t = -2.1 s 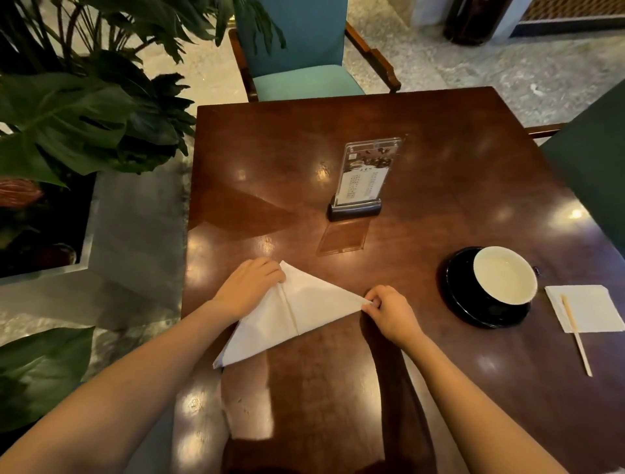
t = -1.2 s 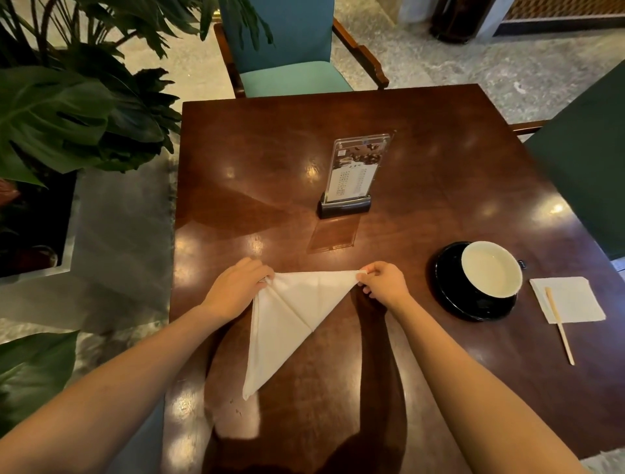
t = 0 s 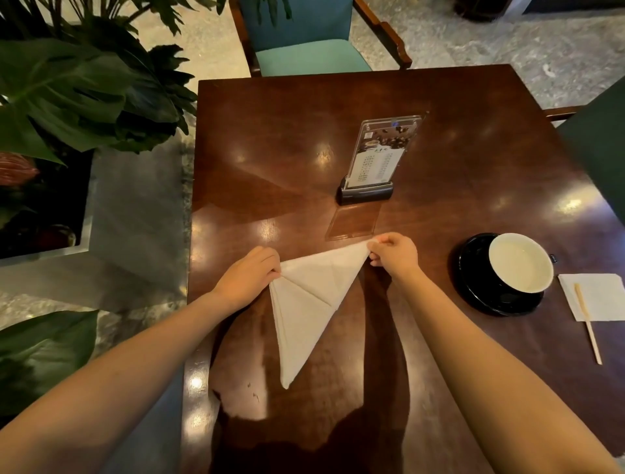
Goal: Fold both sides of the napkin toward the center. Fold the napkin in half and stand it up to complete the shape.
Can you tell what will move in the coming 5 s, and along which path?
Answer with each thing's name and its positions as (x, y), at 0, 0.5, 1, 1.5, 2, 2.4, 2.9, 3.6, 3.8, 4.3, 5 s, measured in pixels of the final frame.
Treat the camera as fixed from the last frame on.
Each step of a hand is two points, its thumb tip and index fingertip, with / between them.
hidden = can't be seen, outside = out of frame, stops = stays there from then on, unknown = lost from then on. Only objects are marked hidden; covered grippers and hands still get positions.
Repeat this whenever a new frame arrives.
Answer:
large white folded napkin: (310, 292) (316, 296) (315, 308) (318, 299) (341, 298) (338, 298) (327, 295) (324, 298) (323, 299) (324, 304) (338, 314)
left hand: (279, 270)/(277, 275) (276, 271)/(275, 267) (269, 274)/(275, 274) (262, 290)/(268, 284) (331, 296)/(331, 265) (348, 307)/(343, 276) (306, 284)/(302, 259) (325, 271)/(320, 280) (325, 265)/(323, 278) (325, 283)/(318, 287) (347, 294)/(346, 291)
right hand: (374, 243)/(371, 243) (350, 253)/(348, 252) (333, 373)/(331, 370) (350, 348)/(350, 353) (375, 321)/(373, 324) (373, 323)/(372, 326) (371, 325)/(370, 326) (374, 324)/(375, 329) (376, 324)/(378, 328) (375, 323)/(377, 328) (351, 299)/(358, 278)

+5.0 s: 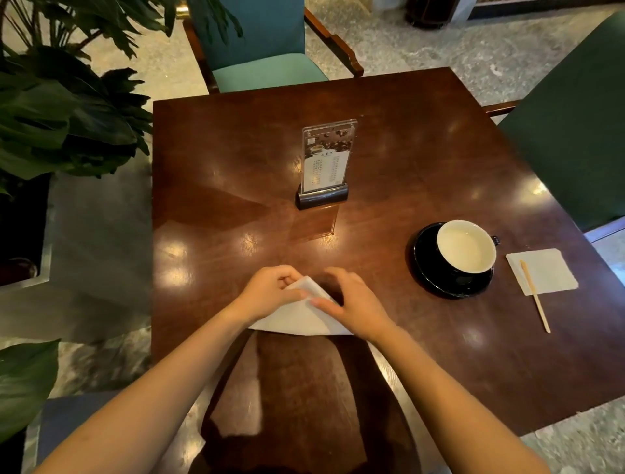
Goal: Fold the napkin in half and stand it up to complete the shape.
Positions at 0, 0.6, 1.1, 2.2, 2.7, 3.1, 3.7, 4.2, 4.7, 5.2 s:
large white folded napkin: (301, 314) (291, 314) (303, 301) (323, 339) (346, 334) (365, 273) (368, 282) (364, 287) stops
left hand: (308, 293)/(306, 290) (293, 276)/(301, 279) (290, 317)/(283, 337) (289, 327)/(279, 342) (300, 328)/(299, 350) (340, 298)/(335, 297) (395, 329)/(377, 324) (389, 328)/(377, 326) (394, 338)/(380, 335) (381, 332)/(379, 336)
right hand: (311, 298)/(319, 277) (314, 311)/(315, 322) (327, 301)/(349, 321) (318, 324)/(327, 330) (352, 302)/(351, 311) (379, 243)/(376, 244) (381, 255)/(368, 245) (359, 249)/(369, 260) (335, 238)/(347, 243) (319, 248)/(328, 245)

